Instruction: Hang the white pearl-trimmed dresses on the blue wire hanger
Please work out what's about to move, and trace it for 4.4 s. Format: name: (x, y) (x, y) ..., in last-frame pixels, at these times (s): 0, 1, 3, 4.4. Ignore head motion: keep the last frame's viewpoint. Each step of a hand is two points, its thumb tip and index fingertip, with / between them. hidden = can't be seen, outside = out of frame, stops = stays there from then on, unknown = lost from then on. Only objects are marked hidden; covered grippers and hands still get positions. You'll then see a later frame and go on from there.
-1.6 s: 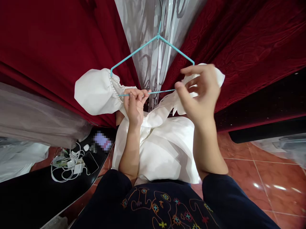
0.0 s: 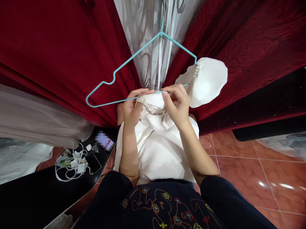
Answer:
left hand: (146, 99)/(146, 92) (137, 92)/(137, 93) (132, 90)/(134, 94) (133, 96)/(138, 95)
right hand: (164, 93)/(160, 92) (226, 84)/(219, 87) (195, 96)/(200, 87) (164, 90)/(167, 92)

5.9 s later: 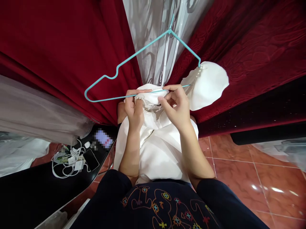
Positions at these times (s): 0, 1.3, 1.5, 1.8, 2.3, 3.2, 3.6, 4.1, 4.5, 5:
blue wire hanger: (162, 64) (163, 64) (164, 62) (166, 65) (172, 64) (171, 64) (165, 63) (163, 63) stops
left hand: (141, 93)/(142, 94) (138, 93)/(140, 94) (139, 93)/(142, 94) (142, 95)/(144, 94) (106, 90)/(106, 90) (142, 85)/(152, 85) (134, 84)/(136, 90) (131, 84)/(132, 89) (133, 83)/(134, 90) (135, 85)/(135, 90)
right hand: (158, 98)/(162, 92) (214, 88)/(211, 89) (198, 100)/(193, 96) (173, 95)/(166, 92) (183, 94)/(174, 90) (177, 95)/(171, 91) (199, 102)/(207, 99) (240, 70)/(265, 68) (218, 53)/(232, 55) (204, 77)/(205, 67)

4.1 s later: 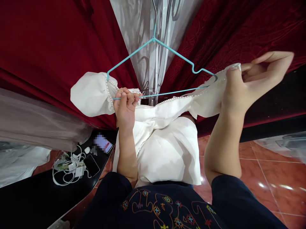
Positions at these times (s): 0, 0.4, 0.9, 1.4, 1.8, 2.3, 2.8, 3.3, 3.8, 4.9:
blue wire hanger: (154, 69) (154, 69) (154, 69) (154, 69) (156, 69) (156, 70) (151, 71) (153, 70) (150, 69) (165, 68)
left hand: (125, 90)/(127, 94) (126, 89)/(128, 95) (128, 90)/(130, 95) (141, 97)/(146, 98) (124, 91)/(112, 76) (90, 86)/(91, 83) (131, 103)/(130, 101) (139, 101)/(141, 100) (132, 97)/(134, 98) (139, 101)/(139, 99)
right hand: (230, 71)/(254, 68) (205, 57)/(218, 58) (191, 81)/(191, 72) (155, 100)/(153, 93) (157, 101)/(155, 94) (165, 97)/(159, 96) (157, 96)/(153, 99) (163, 97)/(157, 94) (192, 76)/(191, 72) (178, 93)/(175, 97)

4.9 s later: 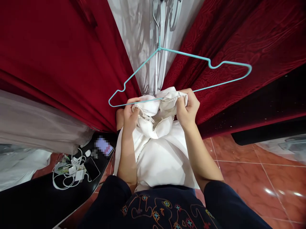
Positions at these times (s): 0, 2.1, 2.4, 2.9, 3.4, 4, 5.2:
blue wire hanger: (164, 74) (153, 76) (152, 75) (151, 76) (151, 76) (157, 76) (156, 76)
left hand: (139, 105)/(139, 103) (124, 93)/(128, 102) (124, 94)/(128, 102) (124, 93)/(127, 102) (124, 94)/(129, 102) (133, 98)/(144, 98) (103, 100)/(101, 100)
right hand: (176, 97)/(174, 100) (222, 79)/(233, 80) (220, 79)/(229, 74) (216, 87)/(222, 81) (169, 90)/(178, 87) (160, 100)/(163, 101) (158, 100)/(162, 101)

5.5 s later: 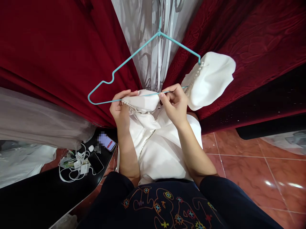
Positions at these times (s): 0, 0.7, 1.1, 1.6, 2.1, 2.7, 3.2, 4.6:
blue wire hanger: (157, 66) (153, 66) (154, 66) (158, 65) (169, 65) (164, 67) (161, 66) (156, 68)
left hand: (128, 98)/(127, 94) (121, 96)/(124, 96) (122, 96)/(124, 96) (126, 96)/(127, 96) (116, 105)/(116, 103) (113, 78)/(112, 75) (151, 100)/(153, 105) (118, 88)/(128, 103)
right hand: (160, 94)/(163, 94) (215, 62)/(205, 59) (220, 78)/(216, 79) (173, 96)/(165, 92) (177, 94)/(172, 90) (173, 96)/(168, 93) (172, 94)/(167, 92) unknown

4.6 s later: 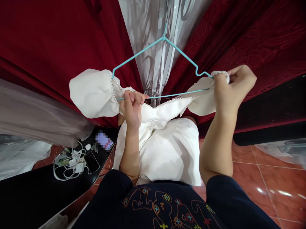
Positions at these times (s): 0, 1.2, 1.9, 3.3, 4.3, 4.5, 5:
left hand: (121, 87)/(130, 102) (128, 89)/(134, 98) (111, 87)/(97, 72) (130, 94)/(134, 95) (131, 94)/(135, 95) (131, 94)/(135, 95) (137, 101)/(137, 99)

